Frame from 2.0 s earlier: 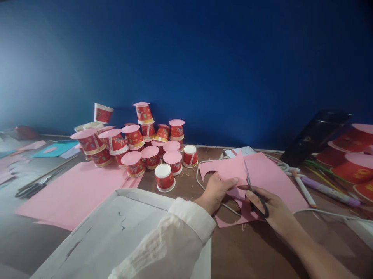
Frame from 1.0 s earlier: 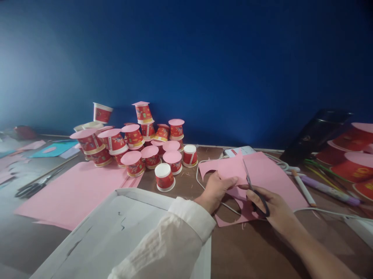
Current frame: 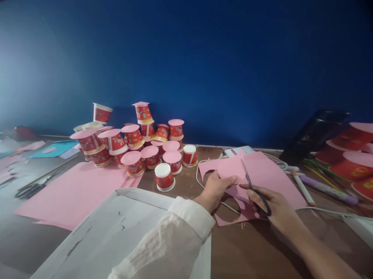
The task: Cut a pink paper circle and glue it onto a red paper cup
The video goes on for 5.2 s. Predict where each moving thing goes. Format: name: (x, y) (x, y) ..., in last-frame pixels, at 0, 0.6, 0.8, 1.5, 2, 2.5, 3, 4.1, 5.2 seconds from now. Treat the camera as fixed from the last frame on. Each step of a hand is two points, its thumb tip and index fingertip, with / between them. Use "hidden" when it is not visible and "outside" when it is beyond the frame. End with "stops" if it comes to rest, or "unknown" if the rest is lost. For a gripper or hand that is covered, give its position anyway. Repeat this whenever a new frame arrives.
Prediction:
left hand: (240, 176)/(234, 173) (238, 175)/(232, 172) (237, 175)/(232, 172) (237, 174)/(231, 172) (235, 173)/(230, 171) (234, 172)/(228, 171) (231, 169)/(224, 170) unknown

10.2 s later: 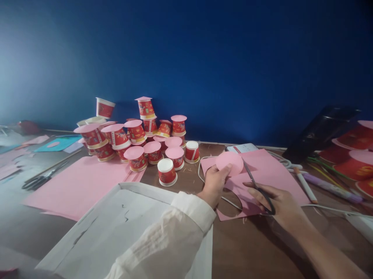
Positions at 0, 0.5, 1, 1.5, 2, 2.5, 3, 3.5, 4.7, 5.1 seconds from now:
pink paper circle: (230, 164) (232, 166) (233, 166) (233, 166) (233, 165) (232, 165) (233, 165) (237, 168) stops
left hand: (233, 164)/(230, 166) (237, 167)/(232, 171) (236, 167)/(232, 170) (236, 166)/(232, 169) (235, 166)/(232, 169) (236, 165)/(231, 168) (237, 167)/(232, 166) (241, 170)/(239, 166) stops
right hand: (248, 191)/(244, 186) (246, 191)/(243, 185) (249, 188)/(244, 183) (250, 188)/(245, 183) (250, 189)/(245, 185) (248, 190)/(244, 184) (248, 188)/(248, 200) (250, 192)/(248, 202) (250, 191)/(243, 185) (250, 191)/(244, 183)

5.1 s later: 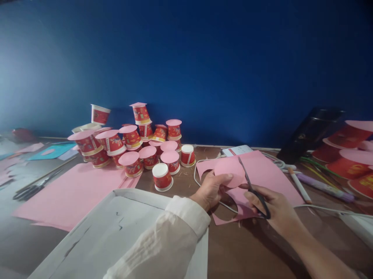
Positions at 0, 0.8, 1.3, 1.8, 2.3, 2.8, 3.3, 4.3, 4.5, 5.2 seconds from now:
pink paper circle: (229, 172) (215, 161) (223, 167) (227, 169) (228, 170) (228, 170) (227, 170) (226, 170) (229, 170) (231, 170)
left hand: (235, 174)/(232, 169) (219, 164)/(214, 165) (227, 168)/(222, 166) (231, 171)/(226, 168) (232, 171)/(227, 169) (232, 171)/(227, 168) (232, 171)/(227, 167) (234, 172)/(228, 170) (235, 173)/(229, 171) (237, 174)/(231, 170)

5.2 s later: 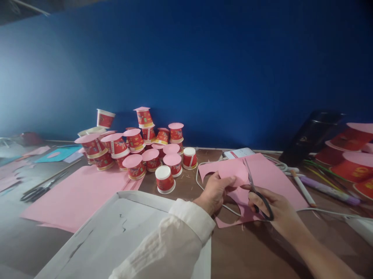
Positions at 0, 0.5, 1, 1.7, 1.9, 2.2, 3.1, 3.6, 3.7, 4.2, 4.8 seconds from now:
pink paper circle: (233, 173) (232, 172) (232, 172) (227, 171) (223, 170) stops
left hand: (239, 176)/(233, 173) (239, 176)/(233, 172) (238, 176)/(233, 172) (233, 173)/(227, 172) (228, 171)/(222, 171) (226, 170)/(219, 172) (228, 171)/(221, 170) (226, 169)/(220, 171) (227, 169)/(220, 171) (226, 170)/(218, 171) (228, 172)/(221, 171)
right hand: (247, 194)/(242, 189) (247, 193)/(242, 187) (248, 192)/(242, 187) (247, 191)/(243, 187) (245, 192)/(241, 188) (242, 195)/(239, 190) stops

